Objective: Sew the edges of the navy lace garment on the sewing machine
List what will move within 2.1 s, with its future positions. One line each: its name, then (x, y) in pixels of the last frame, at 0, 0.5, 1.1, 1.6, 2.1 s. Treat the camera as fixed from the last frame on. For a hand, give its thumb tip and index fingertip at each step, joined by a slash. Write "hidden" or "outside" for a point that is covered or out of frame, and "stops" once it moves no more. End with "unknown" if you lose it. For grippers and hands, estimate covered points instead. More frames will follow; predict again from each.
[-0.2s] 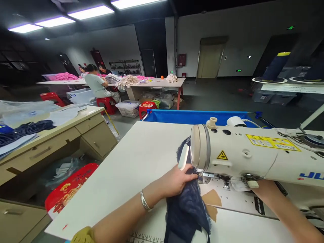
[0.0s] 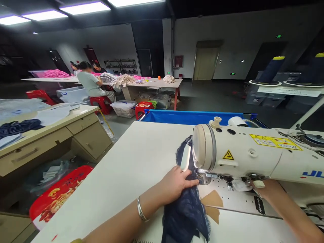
left hand: (187, 184)/(201, 182) (184, 182)/(194, 182) (197, 186)/(197, 186) (197, 188)/(196, 189) (196, 187)/(195, 187)

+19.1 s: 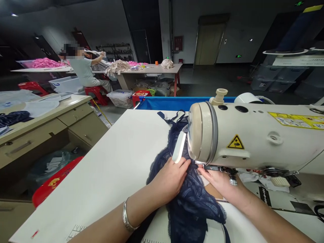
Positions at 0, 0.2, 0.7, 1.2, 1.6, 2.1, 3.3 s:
left hand: (186, 173)/(191, 170) (187, 173)/(193, 171) (187, 173)/(194, 170) (167, 163)/(176, 154) (183, 175)/(195, 169) (180, 172)/(196, 167) (180, 171)/(196, 167)

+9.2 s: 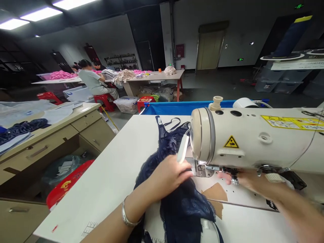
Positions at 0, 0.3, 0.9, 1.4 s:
left hand: (191, 176)/(191, 169) (201, 188)/(203, 183) (202, 184)/(201, 183) (203, 183)/(197, 181)
right hand: (220, 175)/(218, 176) (199, 182)/(203, 181) (201, 178)/(200, 177) (199, 177)/(204, 185)

